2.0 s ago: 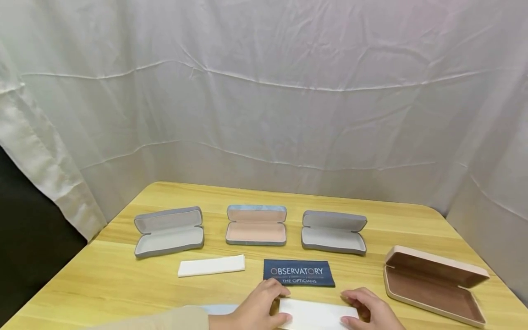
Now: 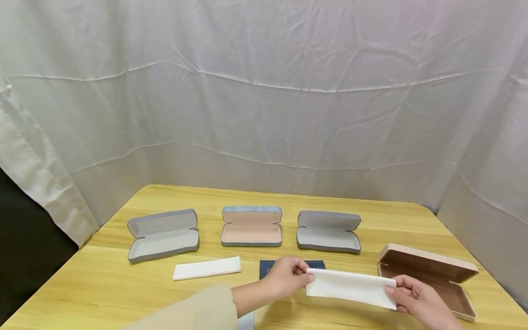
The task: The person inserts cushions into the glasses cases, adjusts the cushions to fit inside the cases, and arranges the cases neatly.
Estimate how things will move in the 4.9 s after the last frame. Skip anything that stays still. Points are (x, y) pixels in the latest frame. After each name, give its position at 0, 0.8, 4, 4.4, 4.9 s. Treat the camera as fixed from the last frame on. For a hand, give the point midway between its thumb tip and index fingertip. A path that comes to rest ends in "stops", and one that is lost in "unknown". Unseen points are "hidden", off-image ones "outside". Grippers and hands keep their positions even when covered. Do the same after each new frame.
white folded cloth: (351, 288) (381, 277) (424, 289) stops
left hand: (314, 279) (344, 267) (385, 268) (387, 266) (391, 274)

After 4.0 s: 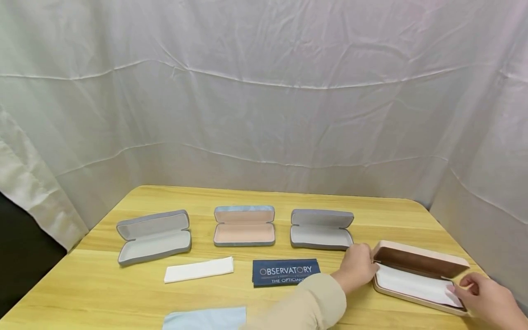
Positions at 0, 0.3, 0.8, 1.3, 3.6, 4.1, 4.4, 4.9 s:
white folded cloth: (417, 285) (417, 286) (417, 285) (408, 285) (403, 284) stops
beige glasses case: (420, 277) (420, 277) (419, 277) (411, 277) (405, 277) stops
left hand: (378, 265) (379, 263) (384, 271) (378, 272) (367, 266) stops
right hand: (454, 289) (458, 279) (454, 279) (447, 279) (428, 257) unknown

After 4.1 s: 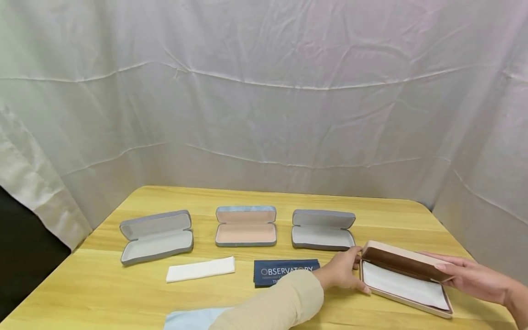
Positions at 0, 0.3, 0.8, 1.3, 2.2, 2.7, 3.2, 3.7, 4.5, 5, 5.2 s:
beige glasses case: (407, 278) (407, 278) (408, 280) (408, 282) (409, 285) (412, 283) (412, 285) (418, 288) stops
left hand: (368, 268) (368, 267) (369, 268) (368, 268) (371, 269) (371, 270) (374, 273) (382, 280) (371, 265) (349, 260) (341, 259)

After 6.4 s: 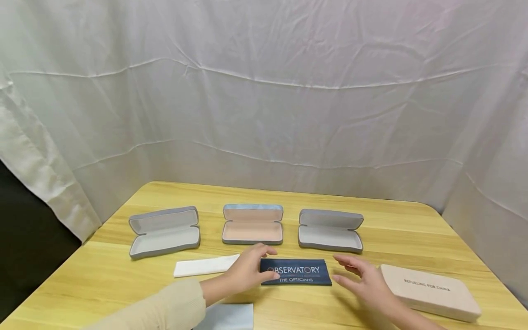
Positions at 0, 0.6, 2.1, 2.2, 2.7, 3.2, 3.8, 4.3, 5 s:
navy Observatory cloth: (295, 272) (295, 272) (297, 271) (297, 270) (301, 250) (314, 238) (329, 234) stops
left hand: (280, 264) (273, 265) (272, 266) (272, 264) (274, 245) (286, 232) (301, 228) stops
right hand: (334, 265) (314, 261) (330, 274) (330, 272) (335, 255) (345, 241) (356, 235) (361, 235) (361, 237)

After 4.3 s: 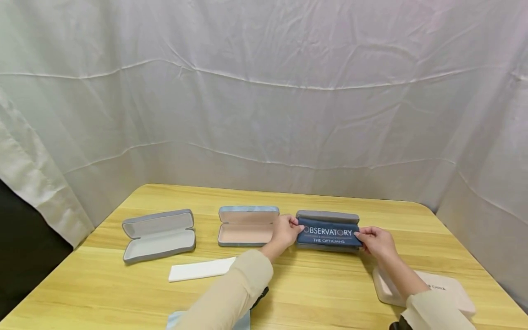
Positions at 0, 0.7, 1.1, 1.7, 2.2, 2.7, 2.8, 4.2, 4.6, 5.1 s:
grey glasses case: (328, 228) (328, 228) (328, 228) (328, 228) (328, 228) (328, 228) (328, 228) (327, 233) (327, 235) (326, 239)
right hand: (358, 236) (357, 238) (356, 238) (355, 240) (356, 242) (355, 243) (355, 242) (352, 221) (351, 224) (350, 228)

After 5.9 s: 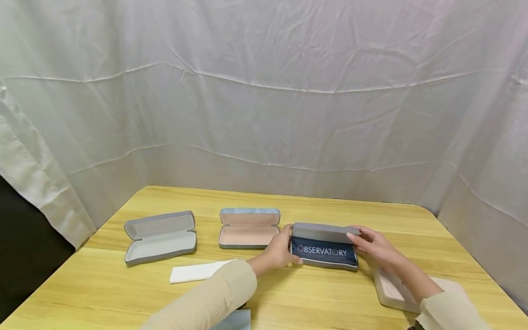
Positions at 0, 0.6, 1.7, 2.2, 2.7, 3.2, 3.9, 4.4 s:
navy Observatory cloth: (323, 251) (322, 256) (321, 260) stops
grey glasses case: (325, 246) (323, 251) (322, 254) stops
left hand: (300, 242) (298, 246) (296, 251) stops
right hand: (349, 231) (344, 234) (333, 235) (331, 237) (332, 240) (331, 242) (331, 248) (330, 252)

